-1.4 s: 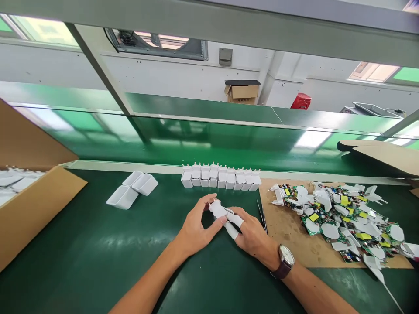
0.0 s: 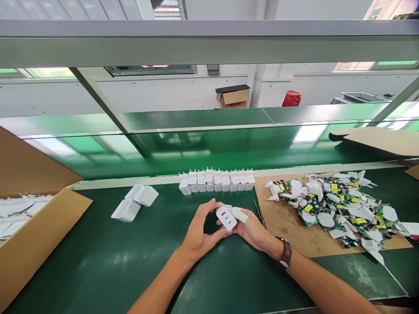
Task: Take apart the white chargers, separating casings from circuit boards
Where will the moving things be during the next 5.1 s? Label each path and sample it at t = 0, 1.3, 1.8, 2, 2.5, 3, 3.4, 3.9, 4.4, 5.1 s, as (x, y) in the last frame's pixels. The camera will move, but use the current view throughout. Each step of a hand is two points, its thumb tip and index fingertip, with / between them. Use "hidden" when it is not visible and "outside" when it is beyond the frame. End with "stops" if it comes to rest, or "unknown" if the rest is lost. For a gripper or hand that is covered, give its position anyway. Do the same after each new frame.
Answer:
white charger with plug cap: (226, 217) (223, 221) (171, 196) (175, 192) (175, 186) stops
white charger casing: (147, 196) (147, 196) (148, 196) (148, 196) (149, 195) (144, 193) (198, 204) (207, 214) stops
circuit board with white plug cap: hidden hidden hidden hidden hidden hidden hidden (282, 191) (275, 183) (228, 220)
left hand: (227, 227)/(214, 200) (229, 231)/(227, 225) (175, 201)/(170, 194) (175, 192)/(171, 189) (148, 189)/(141, 183) (146, 194)/(140, 198) (200, 203)/(193, 211) (216, 226)/(211, 215) (214, 226)/(212, 215) (210, 223)/(208, 205)
right hand: (231, 209)/(220, 212) (221, 238)/(221, 200) (220, 238)/(220, 206) (222, 235)/(220, 205) (226, 230)/(221, 207) (225, 229)/(220, 208) (224, 236)/(217, 217) (294, 196)/(285, 193) (271, 177)/(274, 175) (238, 215)/(228, 218)

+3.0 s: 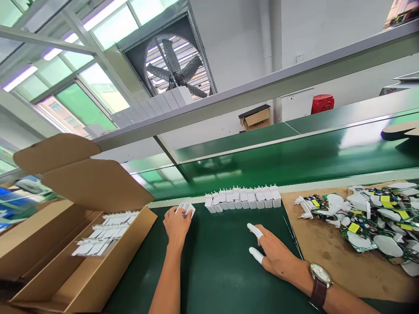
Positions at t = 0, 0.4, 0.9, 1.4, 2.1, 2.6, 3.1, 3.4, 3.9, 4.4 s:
white charger casing: (187, 210) (228, 219) (234, 230) (234, 231) (230, 230) (230, 229) (231, 228) (231, 226) (234, 226) (235, 226)
circuit board with white plug cap: hidden hidden (313, 206) (303, 198) (252, 233) (252, 252) (250, 237) (249, 236) (244, 223) (243, 224)
left hand: (189, 210)/(185, 214) (226, 217)/(222, 224) (243, 240)/(239, 230) (242, 241)/(240, 230) (238, 237)/(235, 221) (238, 239)/(234, 217) (234, 240)/(233, 213) (238, 235)/(229, 211) (241, 235)/(237, 216) (239, 232)/(238, 216)
right hand: (254, 247)/(246, 224) (254, 253)/(245, 233) (328, 212)/(317, 209) (298, 192)/(302, 189) (261, 229)/(253, 232) (263, 262)/(249, 240) (263, 244)/(248, 225) (261, 243)/(248, 220) (258, 233)/(249, 210) (257, 235)/(246, 212)

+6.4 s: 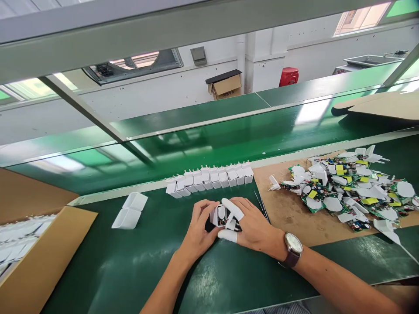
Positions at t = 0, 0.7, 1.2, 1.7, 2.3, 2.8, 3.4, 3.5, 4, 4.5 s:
left hand: (220, 221)/(220, 204) (205, 213)/(196, 190) (195, 215)/(194, 190) (208, 211)/(202, 193) (208, 210)/(203, 194) (225, 227)/(215, 201) (220, 222)/(212, 201) (215, 216)/(212, 202) (225, 225)/(222, 220) (221, 225)/(224, 220)
right hand: (225, 227)/(219, 201) (221, 224)/(210, 214) (225, 220)/(211, 216) (225, 223)/(212, 215) (225, 222)/(217, 214) (223, 209)/(219, 214) (223, 215)/(222, 208) (225, 219)/(222, 207) (225, 231)/(220, 196) (222, 229)/(220, 196)

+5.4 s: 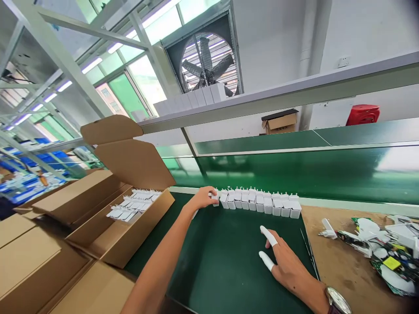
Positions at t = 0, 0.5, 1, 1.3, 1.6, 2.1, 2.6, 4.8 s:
white charger with plug cap: (224, 200) (231, 199) (222, 207) (223, 207) (223, 207) (221, 202) (220, 198) (128, 224)
white charger casing: (215, 198) (225, 197) (218, 201) hidden hidden hidden (216, 195) hidden
white charger with plug cap: (231, 200) (238, 200) (227, 215) (229, 213) (227, 213) (226, 206) (226, 204) hidden
left hand: (221, 202)/(215, 198) (228, 210)/(233, 188) (217, 216)/(226, 187) (226, 222)/(225, 203) (221, 211)/(228, 207) (222, 212)/(226, 197) (227, 205)/(213, 181) (132, 219)/(131, 220)

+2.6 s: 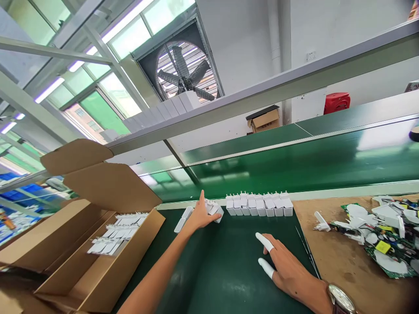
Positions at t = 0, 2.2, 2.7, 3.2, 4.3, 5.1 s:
white charger with plug cap: (213, 208) (111, 258) hidden hidden hidden hidden
bunch of three white chargers: (238, 205) (238, 205) (238, 205) (238, 205) (235, 213) (234, 210)
left hand: (220, 215)/(203, 192) (117, 251)/(116, 252) unknown

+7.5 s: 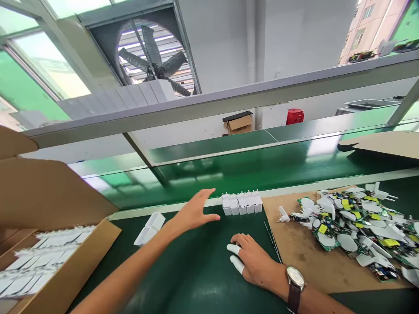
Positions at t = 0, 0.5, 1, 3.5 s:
left hand: (219, 216)/(216, 190) (227, 221)/(236, 205) (238, 216)/(214, 188) (172, 199)/(170, 185)

